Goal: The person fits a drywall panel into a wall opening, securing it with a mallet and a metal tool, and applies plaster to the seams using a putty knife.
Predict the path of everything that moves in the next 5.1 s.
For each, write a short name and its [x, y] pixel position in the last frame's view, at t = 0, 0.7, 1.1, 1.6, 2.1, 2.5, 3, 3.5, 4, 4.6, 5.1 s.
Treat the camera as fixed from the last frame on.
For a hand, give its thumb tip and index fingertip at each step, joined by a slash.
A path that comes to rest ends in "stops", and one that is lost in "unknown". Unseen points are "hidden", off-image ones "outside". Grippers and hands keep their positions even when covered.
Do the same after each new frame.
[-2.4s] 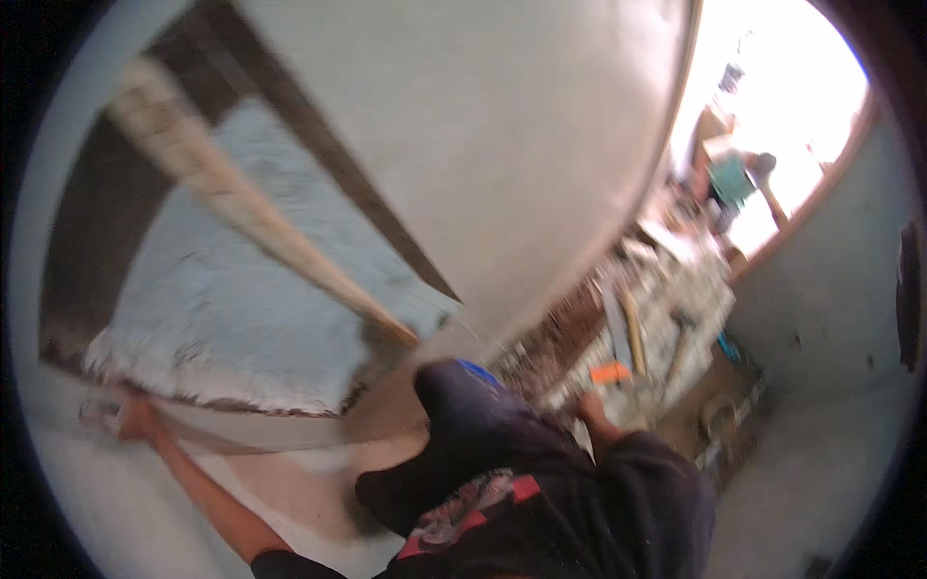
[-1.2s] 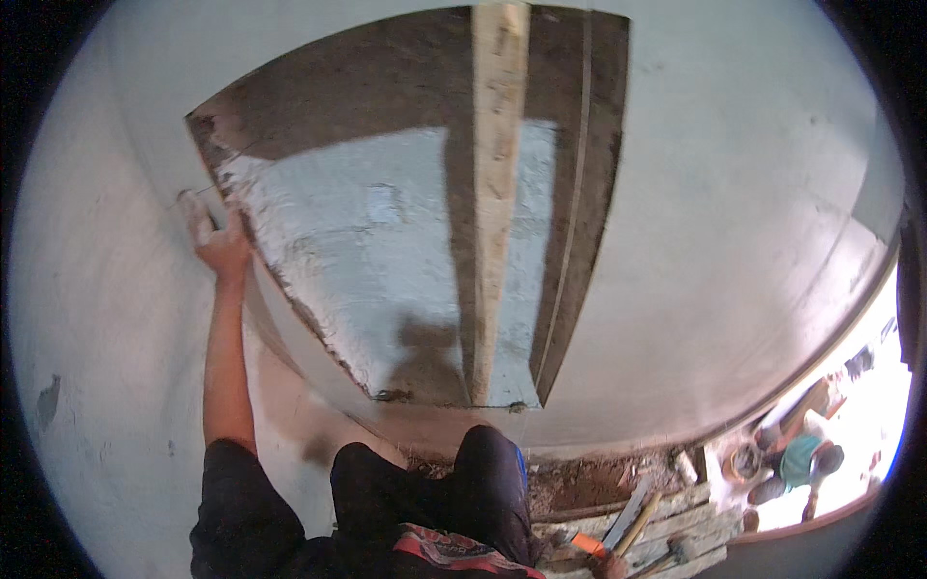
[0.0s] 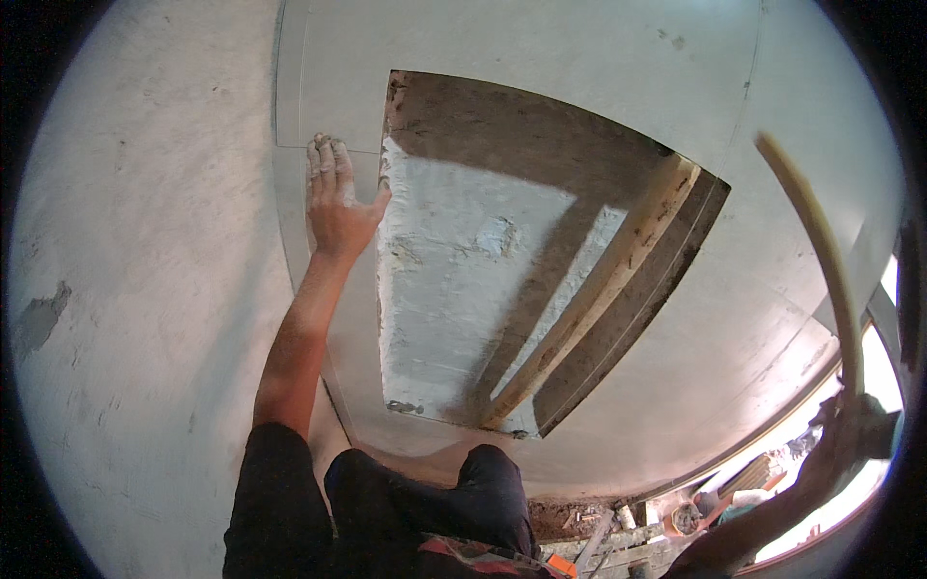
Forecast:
wooden-handled hammer: [840, 297] [779, 90] [727, 44] [610, 1] outside outside outside [554, 22] [572, 62] [575, 76] [523, 51]
left hand: [375, 187]/[331, 142] [390, 190]/[338, 142] [386, 184]/[337, 141] [394, 192]/[339, 143] [397, 187]/[347, 142] [396, 186]/[348, 141] [394, 188]/[344, 142] [398, 188]/[351, 141] [408, 192]/[355, 138] [400, 188]/[359, 138] [410, 190]/[364, 139]
right hand: [838, 394]/[834, 386] [814, 116]/[816, 95] [778, 60]/[789, 48] outside outside outside [195, 39]/[219, 4] [173, 113]/[182, 85] [251, 79]/[256, 53] [240, 146]/[242, 70] [188, 143]/[179, 101]

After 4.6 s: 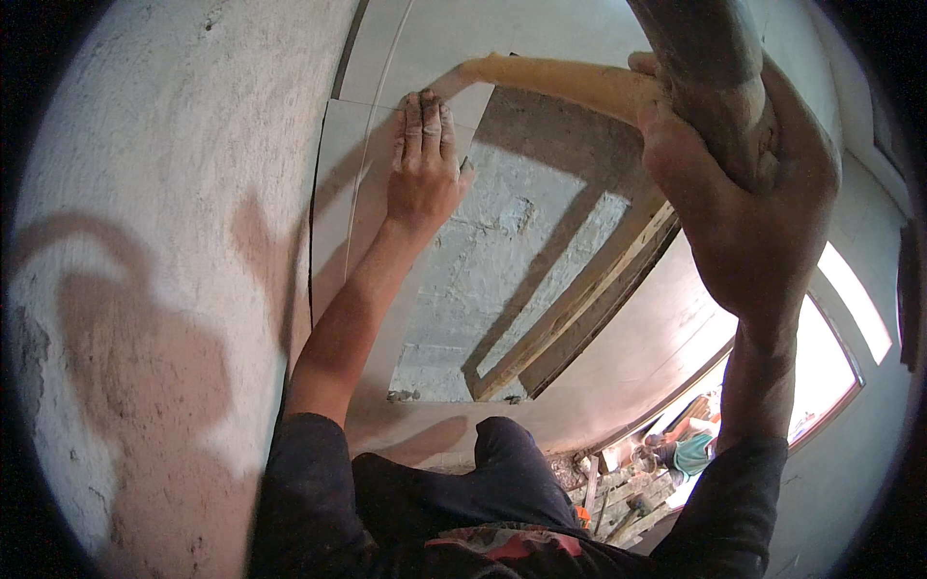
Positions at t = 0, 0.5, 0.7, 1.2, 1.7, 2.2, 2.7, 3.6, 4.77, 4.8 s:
wooden-handled hammer: [616, 93] [579, 60] [532, 35] [511, 18] [607, 57] [618, 107] [616, 128] [612, 157] [696, 436] [693, 445]
left hand: [465, 166]/[444, 108] [473, 169]/[447, 110] [472, 170]/[445, 113] [472, 174]/[446, 113] [466, 166]/[444, 110] [463, 168]/[443, 111] [465, 173]/[443, 108] [463, 168]/[444, 107] [451, 173]/[439, 126] [448, 172]/[438, 125]
right hand: [665, 130]/[677, 66] [611, 75]/[635, 29] [565, 55]/[589, 29] [554, 24]/outside [653, 88]/[672, 36] [672, 143]/[693, 88] [663, 168]/[690, 103] [659, 219]/[696, 147] [711, 454]/[712, 451] [703, 459]/[704, 458]

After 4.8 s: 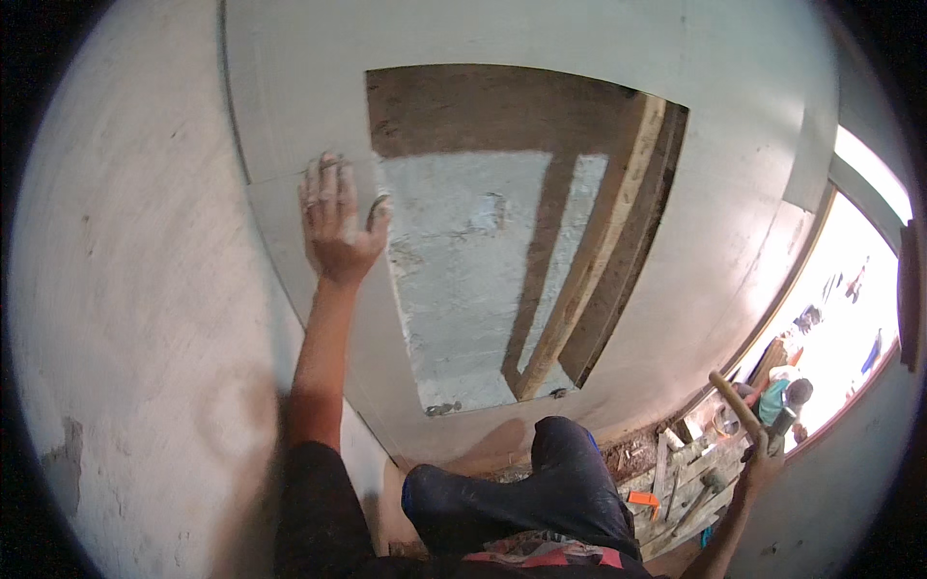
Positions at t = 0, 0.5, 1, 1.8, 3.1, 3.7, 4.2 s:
wooden-handled hammer: [746, 415] [712, 488] [701, 493] [689, 489] hidden hidden [707, 448]
left hand: [370, 202]/[335, 168] [355, 203]/[328, 166] [358, 198]/[326, 161] [335, 204]/[304, 172] [640, 81]/[660, 67] [641, 71]/[648, 21] [627, 54]/[641, 25]
right hand: [759, 430]/[761, 427] [703, 494]/[709, 495] [679, 495]/[692, 494] [646, 486]/[666, 481] [637, 472]/[655, 466] [641, 477]/[660, 471] [692, 465]/[707, 465]

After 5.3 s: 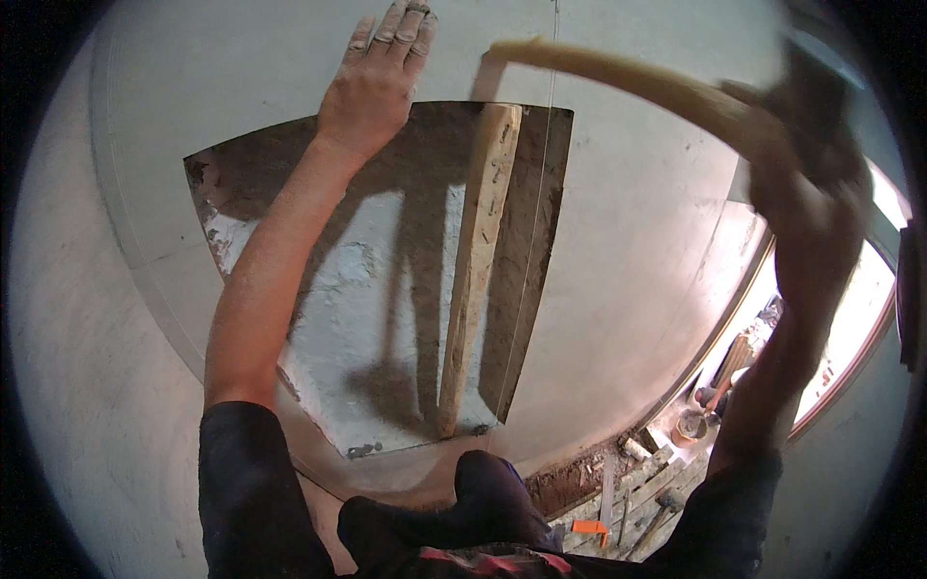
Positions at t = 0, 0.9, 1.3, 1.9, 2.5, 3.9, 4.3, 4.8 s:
wooden-handled hammer: [688, 97] [683, 78] [697, 87] [679, 84] [637, 80] [681, 78] [701, 70] [675, 65]
left hand: [402, 78]/[426, 18] [411, 75]/[433, 15] [422, 71]/[440, 15] [422, 69]/[439, 15] [422, 70]/[436, 14] [420, 69]/[439, 12] [418, 65]/[450, 10] [417, 64]/[446, 17]
right hand: [761, 133]/[764, 98] [753, 104]/[744, 73] [758, 111]/[719, 66] [745, 103]/[699, 48] [722, 97]/[706, 23] [725, 76]/[744, 68] [739, 41]/[770, 21] [719, 75]/[728, 63]

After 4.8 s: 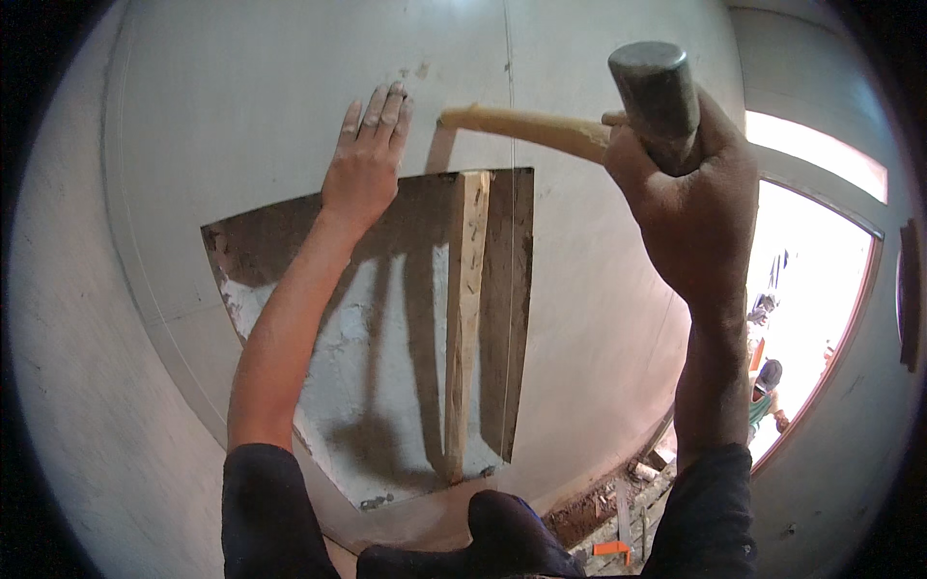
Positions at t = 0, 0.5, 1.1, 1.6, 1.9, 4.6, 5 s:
wooden-handled hammer: [579, 138] [604, 112] [576, 122] [577, 119] [592, 121] hidden hidden
left hand: [387, 145]/[407, 101] [386, 144]/[404, 100] [382, 144]/[402, 99] [399, 147]/[404, 103] [266, 296]/[213, 277] [209, 334]/[184, 314] [222, 318]/[192, 299]
right hand: [615, 134]/[626, 118] [636, 101]/[646, 90] [619, 107]/[630, 90] [622, 119]/[640, 109] [637, 129]/[656, 118] [631, 565]/[636, 573] [629, 550]/[639, 556]

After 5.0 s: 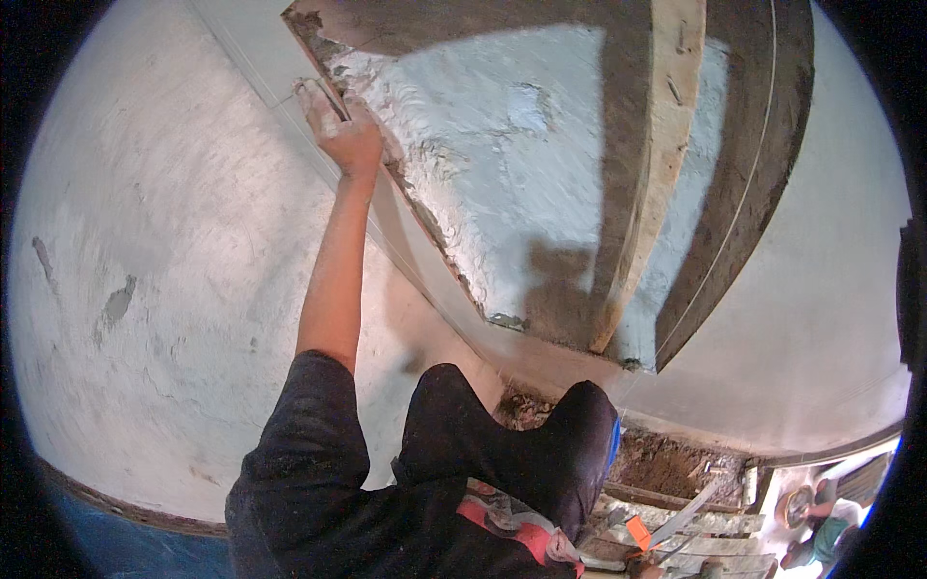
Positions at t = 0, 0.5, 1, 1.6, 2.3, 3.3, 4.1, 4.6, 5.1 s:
thin metal chisel rod: [672, 551] [688, 536] [713, 510] [476, 113] [427, 49] [416, 53] [415, 54] [432, 52] [424, 52]
left hand: [351, 96]/[311, 82] [354, 100]/[314, 86] [356, 112]/[300, 84] [364, 122]/[303, 86] [358, 127]/[303, 87] stops
right hand: [648, 553]/[645, 566] [681, 555]/[680, 565] [720, 497]/[722, 495] [576, 81]/[545, 96] [512, 11]/[473, 34] [486, 6]/[456, 36] [491, 5]/[462, 31] [494, 7]/[467, 35] [499, 8]/[471, 35]

